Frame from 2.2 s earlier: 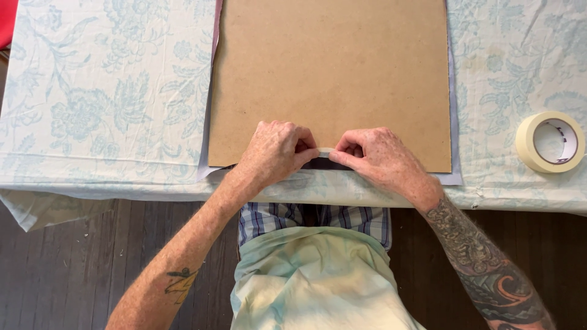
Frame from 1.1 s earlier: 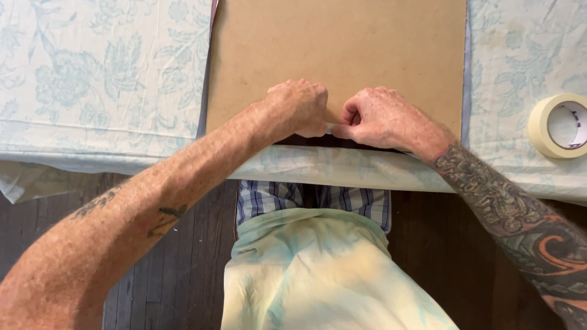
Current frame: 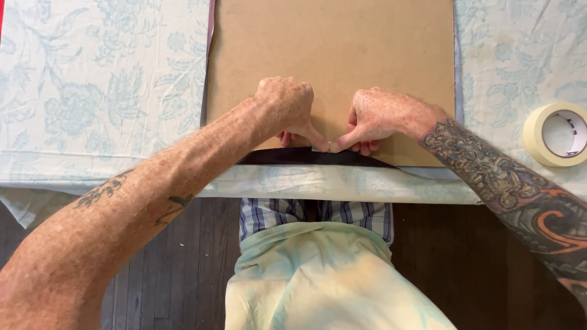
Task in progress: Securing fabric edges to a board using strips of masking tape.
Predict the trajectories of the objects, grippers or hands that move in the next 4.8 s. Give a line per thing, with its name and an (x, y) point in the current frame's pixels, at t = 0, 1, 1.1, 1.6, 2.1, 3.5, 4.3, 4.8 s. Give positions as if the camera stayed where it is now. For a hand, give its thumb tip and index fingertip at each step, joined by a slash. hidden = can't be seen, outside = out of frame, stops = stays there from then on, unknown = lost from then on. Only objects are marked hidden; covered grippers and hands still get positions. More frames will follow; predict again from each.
roll of masking tape: (559, 135) (559, 135) (559, 135) (559, 135) (559, 135) (559, 132) (560, 117) (555, 122)
strip of masking tape: hidden hidden hidden hidden hidden outside outside (579, 231)
dark fabric with pale underside: (321, 159) (330, 160) (329, 158) (347, 160) (331, 156) stops
left hand: (324, 148)/(297, 135) (327, 187)/(323, 149) (325, 185)/(322, 149) (339, 195)/(335, 149) (499, 181)/(543, 152) (571, 167)/(574, 164) outside (563, 173)/outside
right hand: (335, 151)/(355, 151) (336, 176)/(330, 147) (339, 173)/(332, 147) (442, 150)/(437, 129) (582, 178)/outside outside outside (558, 236)/outside

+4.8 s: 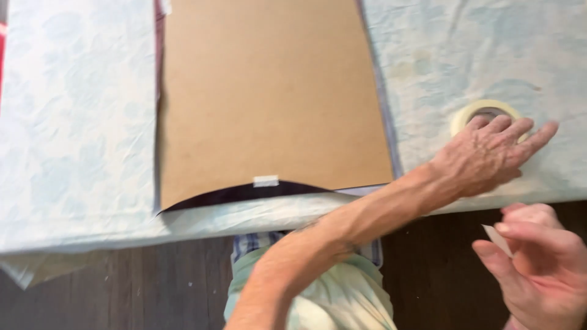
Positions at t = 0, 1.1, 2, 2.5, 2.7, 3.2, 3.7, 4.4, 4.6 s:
strip of masking tape: (497, 239) (343, 221) (401, 137) (403, 132) (405, 133) (398, 139) (389, 150) stops
dark fabric with pale underside: (261, 193) (261, 193) (264, 191) (265, 191) (266, 191) (268, 191) (270, 191) (275, 193) (275, 194)
left hand: (511, 175)/(551, 130) (305, 226)/(313, 220) (363, 183)/(358, 182) (385, 229)/(383, 213) (380, 252)/(368, 201) (370, 237)/(361, 190) (369, 232)/(361, 186) (176, 208)/(169, 213) (170, 200)/(164, 205)
right hand: (480, 246)/(510, 232) (351, 221)/(351, 214) (392, 179)/(412, 134) (394, 177)/(414, 131) (397, 175)/(412, 133) (393, 187)/(408, 137) (384, 180)/(397, 148) (387, 182)/(401, 147) (388, 180)/(402, 147)

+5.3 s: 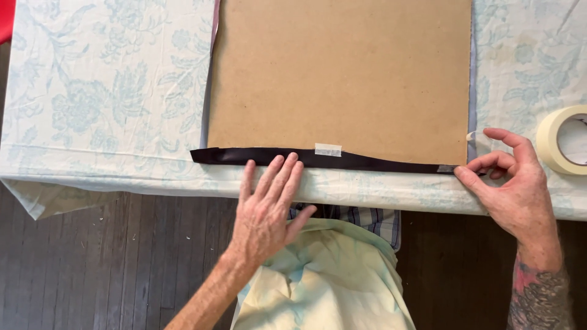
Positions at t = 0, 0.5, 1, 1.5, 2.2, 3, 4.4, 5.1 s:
strip of masking tape: (473, 135) (473, 134) (475, 131) (477, 127) (478, 129) (372, 157) (344, 152) (352, 154)
left hand: (315, 204)/(300, 162) (261, 191)/(230, 139) (291, 202)/(281, 179) (366, 220)/(368, 195) (422, 227)/(415, 169) (438, 224)/(411, 172) (436, 226)/(411, 180) (435, 226)/(410, 175)
right hand: (460, 169)/(485, 134) (460, 169)/(483, 133) (462, 169)/(484, 131) (460, 170)/(485, 128) (458, 169)/(487, 128) (377, 154)/(379, 137) (348, 156)/(352, 152) (360, 157)/(370, 137)

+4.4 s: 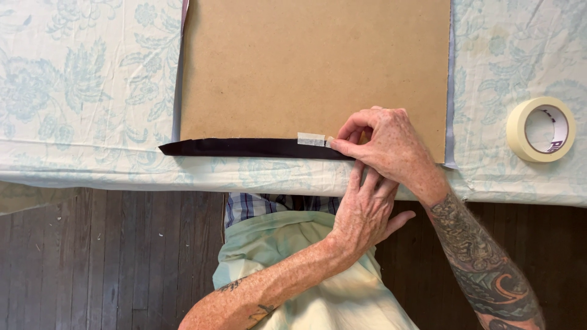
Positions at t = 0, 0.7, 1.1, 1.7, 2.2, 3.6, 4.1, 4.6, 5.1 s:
strip of masking tape: (330, 142) (339, 144) (339, 144) (338, 143) (339, 143) (343, 145) (341, 145) (339, 143) (337, 144)
left hand: (418, 214)/(394, 170) (417, 214)/(394, 165) (417, 215)/(393, 164) (417, 215)/(394, 167) (410, 214)/(396, 173) (335, 143)/(333, 140) (334, 145)/(333, 141) (330, 141)/(323, 143) (326, 138)/(320, 141)
right hand: (335, 146)/(339, 142) (346, 147)/(356, 127) (341, 150)/(345, 119) (351, 141)/(347, 127) (346, 152)/(346, 142) (346, 149)/(351, 147) (346, 147)/(356, 147) stops

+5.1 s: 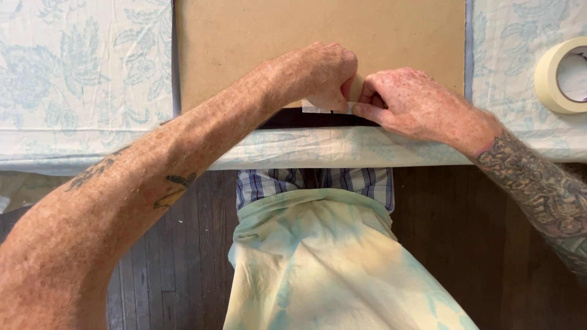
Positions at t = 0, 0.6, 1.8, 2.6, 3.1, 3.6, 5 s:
dark fabric with pale underside: (317, 120) (319, 123) (318, 130) (322, 122) (347, 120) (324, 114) (324, 114)
left hand: (337, 104)/(330, 108) (340, 114)/(335, 98) (341, 125)/(314, 81) (339, 95)/(329, 69) (338, 141)/(336, 106) (321, 138)/(314, 121) (325, 137)/(316, 106)
right hand: (356, 109)/(369, 111) (350, 110)/(371, 116) (359, 117)/(389, 119) (377, 98)/(386, 104) (377, 121)/(361, 91) (384, 122)/(365, 92) (341, 105)/(337, 96)

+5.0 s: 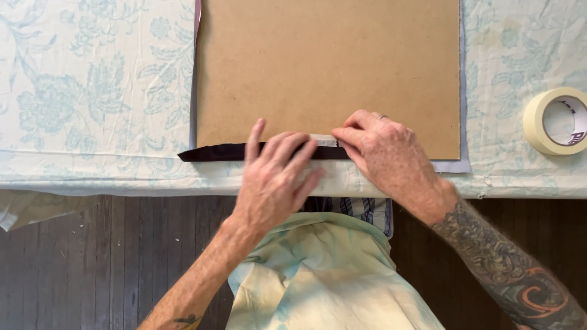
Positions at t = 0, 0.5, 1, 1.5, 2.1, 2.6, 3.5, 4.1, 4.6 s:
roll of masking tape: (559, 122) (559, 122) (571, 118) (544, 124) (549, 112) (312, 57) (284, 44) (289, 46) (289, 46)
strip of masking tape: hidden hidden hidden (552, 171) (575, 158) (360, 82) (348, 92) (305, 139) (289, 135)
left hand: (324, 171)/(317, 143) (289, 154)/(287, 133) (536, 166)/(570, 146) (536, 156)/(545, 154) (545, 144)/(553, 140) (341, 88)/(352, 74) (324, 59)/(323, 59) (290, 136)/(291, 111) (285, 138)/(288, 133)
right hand: (339, 142)/(336, 133) (577, 136)/(586, 112) (571, 160)/outside (558, 181)/(578, 163) (557, 156)/(584, 140) (355, 93)/(362, 68) (330, 94)/(336, 82) (301, 149)/(299, 108) (289, 141)/(292, 133)

